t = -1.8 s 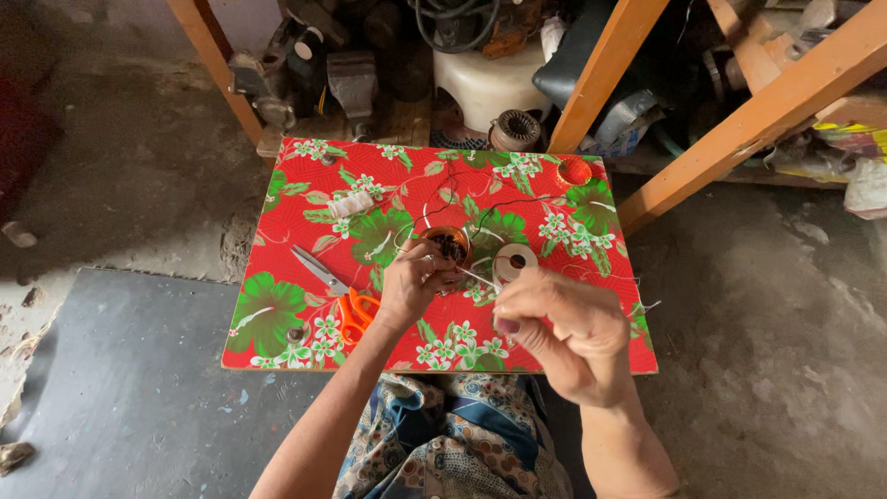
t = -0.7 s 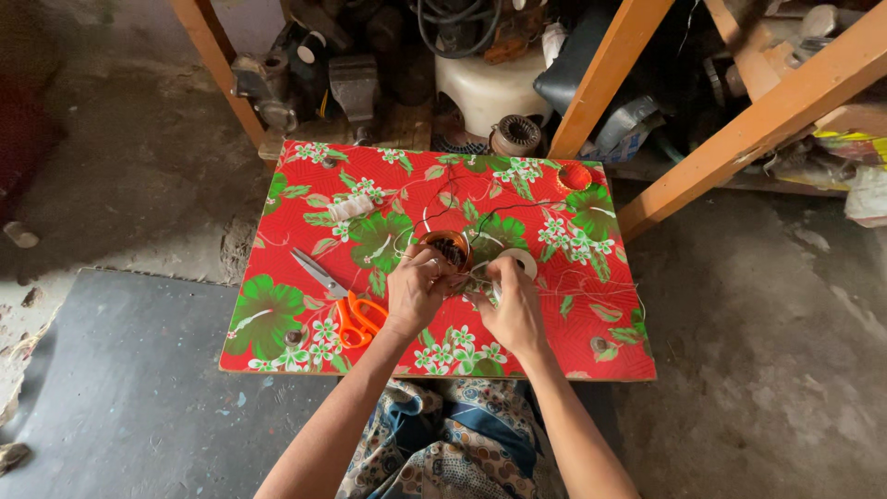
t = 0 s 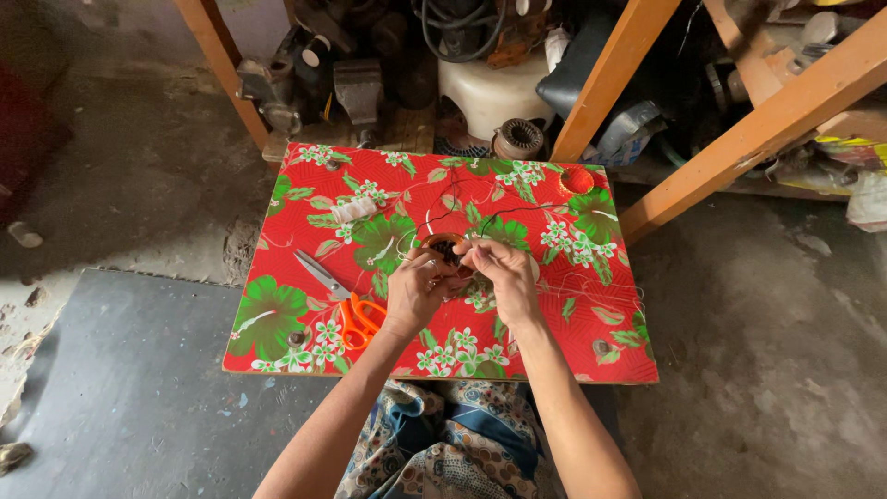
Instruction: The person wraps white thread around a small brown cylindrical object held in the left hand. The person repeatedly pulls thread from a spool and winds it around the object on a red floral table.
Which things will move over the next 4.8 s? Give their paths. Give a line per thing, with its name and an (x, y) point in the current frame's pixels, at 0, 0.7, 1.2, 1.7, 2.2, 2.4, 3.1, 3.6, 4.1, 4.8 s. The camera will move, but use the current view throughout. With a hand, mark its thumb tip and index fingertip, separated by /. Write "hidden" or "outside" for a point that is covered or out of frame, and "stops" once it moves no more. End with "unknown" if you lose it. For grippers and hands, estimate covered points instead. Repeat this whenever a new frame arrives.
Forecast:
white thread: (464, 259) (434, 262) (440, 258) (443, 254) (444, 255) (443, 272) (442, 305) (445, 284) (443, 295) (431, 320)
right hand: (474, 249)/(464, 255) (444, 247)/(440, 263) (457, 238)/(450, 253) (455, 235)/(446, 245) (453, 242)/(445, 253) (448, 262)/(441, 276) (438, 317)/(436, 312) (452, 284)/(446, 286) (447, 299)/(440, 296) (434, 332)/(430, 326)

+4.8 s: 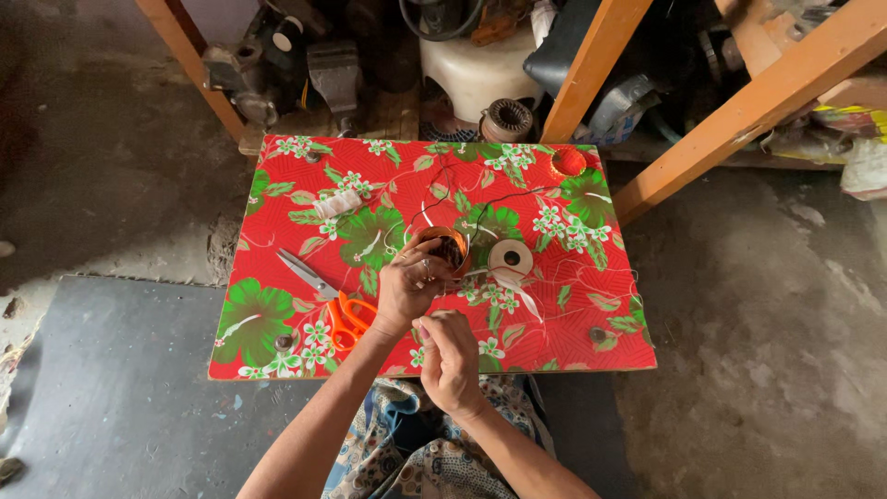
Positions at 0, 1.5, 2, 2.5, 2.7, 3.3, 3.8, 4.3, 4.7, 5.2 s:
white thread: (421, 316) (460, 281) (457, 280) (454, 264) (453, 262) (453, 262) (457, 266) (460, 266) (459, 263) (462, 257)
left hand: (442, 285)/(446, 275) (441, 284)/(446, 275) (430, 275)/(433, 265) (428, 262)/(426, 254) (429, 262)/(425, 255) (429, 262)/(425, 255) (431, 268)/(426, 260) stops
right hand: (423, 328)/(419, 322) (466, 286)/(473, 277) (466, 283)/(468, 268) (461, 266)/(460, 257) (462, 264)/(459, 256) (463, 262)/(463, 255) (464, 273)/(467, 261) (462, 264)/(469, 250) (459, 266)/(467, 243) (459, 256)/(487, 239)

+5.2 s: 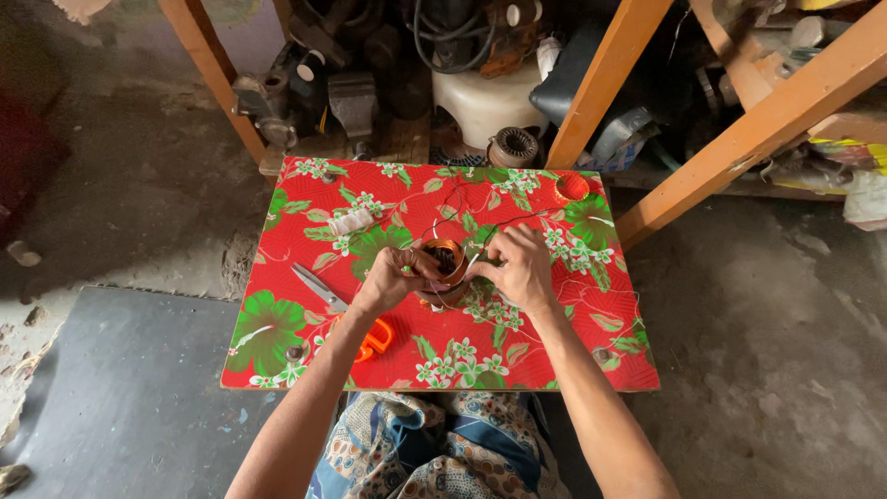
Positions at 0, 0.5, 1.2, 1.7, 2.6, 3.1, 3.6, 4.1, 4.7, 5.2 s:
white thread: (467, 273) (469, 271) (472, 272) (562, 292) (573, 295) (563, 291) (555, 298) (505, 309) (469, 310) (461, 306)
right hand: (465, 272)/(492, 256) (472, 268)/(472, 266) (477, 261)/(476, 270) (578, 276)/(578, 273) (588, 297)/(588, 288) (569, 278)/(578, 270) (560, 282)/(574, 273) (512, 307)/(516, 307) (474, 315)/(486, 316) (466, 308)/(481, 310)

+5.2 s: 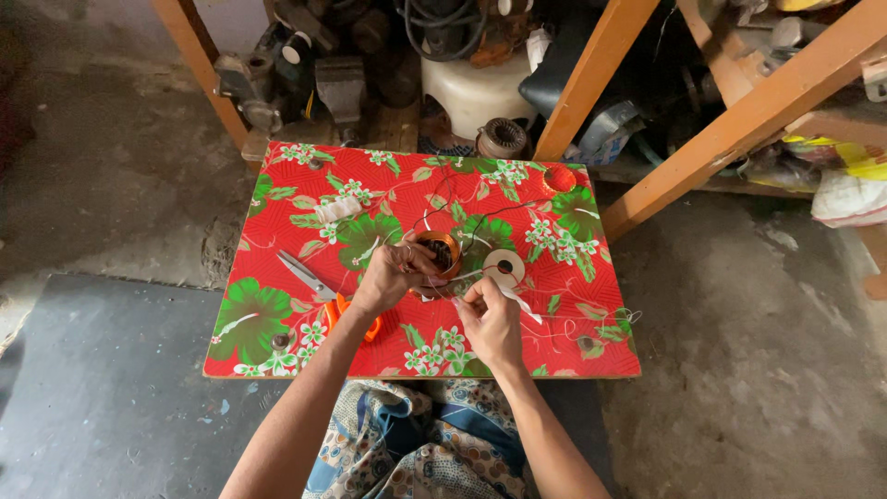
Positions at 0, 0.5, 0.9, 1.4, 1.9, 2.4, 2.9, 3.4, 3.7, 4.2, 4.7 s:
white thread: (452, 297) (444, 294) (440, 289) (439, 286) (435, 285) (430, 283) (430, 282) (438, 268) (440, 262) (468, 242) (456, 283)
right hand: (457, 299)/(472, 301) (450, 299)/(460, 300) (447, 295)/(454, 290) (448, 289)/(451, 265) (449, 286)/(443, 259) (435, 280)/(443, 278) (435, 277)/(444, 279) (444, 264)/(438, 260) (446, 257)/(440, 249) (485, 221)/(491, 217) (466, 291)/(460, 284)

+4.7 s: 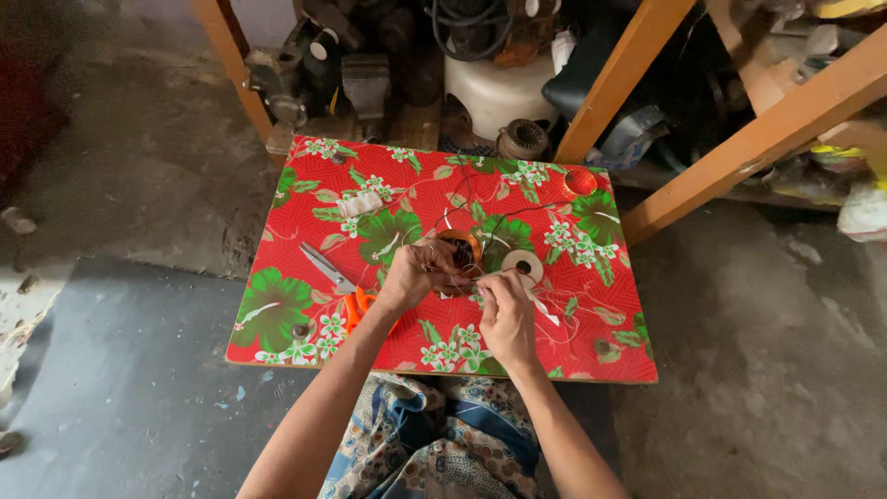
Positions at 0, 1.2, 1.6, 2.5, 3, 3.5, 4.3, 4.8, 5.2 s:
white thread: (474, 281) (455, 299) (462, 297) (604, 274) (602, 306) (538, 291) (542, 304) (602, 242) (551, 258)
right hand: (485, 290)/(479, 283) (460, 320)/(455, 305) (464, 344)/(457, 327) (861, 300)/(807, 311) (695, 186)/(684, 192) (553, 231)/(555, 202) (556, 315)/(555, 309) (720, 225)/(721, 221) (603, 222)/(604, 217)

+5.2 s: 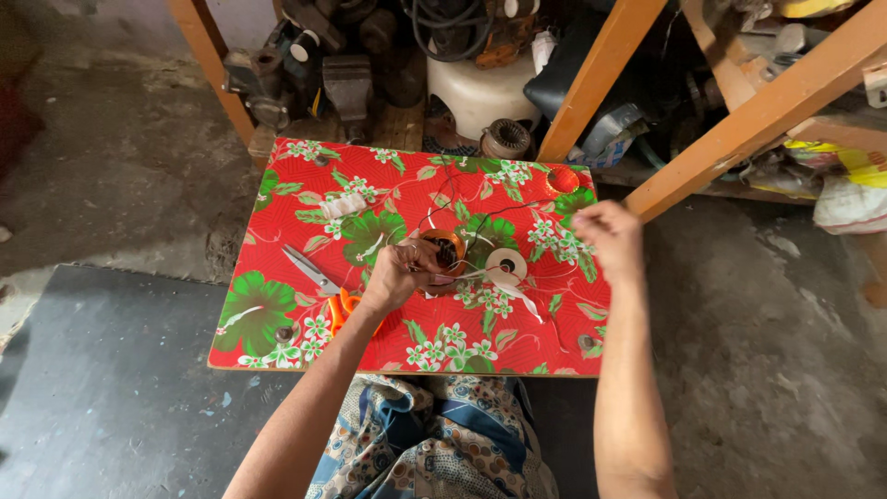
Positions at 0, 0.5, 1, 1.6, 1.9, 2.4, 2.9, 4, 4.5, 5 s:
white thread: (534, 256) (490, 272) (489, 275) (531, 285) (461, 287) (452, 285) (452, 286) (459, 298) (479, 307) (475, 297)
right hand: (584, 220)/(585, 215) (511, 285)/(514, 271) (521, 281)/(524, 277) (586, 264)/(607, 247) (454, 311)/(452, 295) (458, 303)/(450, 288) (459, 301)/(451, 285) (473, 316)/(477, 316) (513, 354)/(520, 347) (490, 321)/(499, 299)

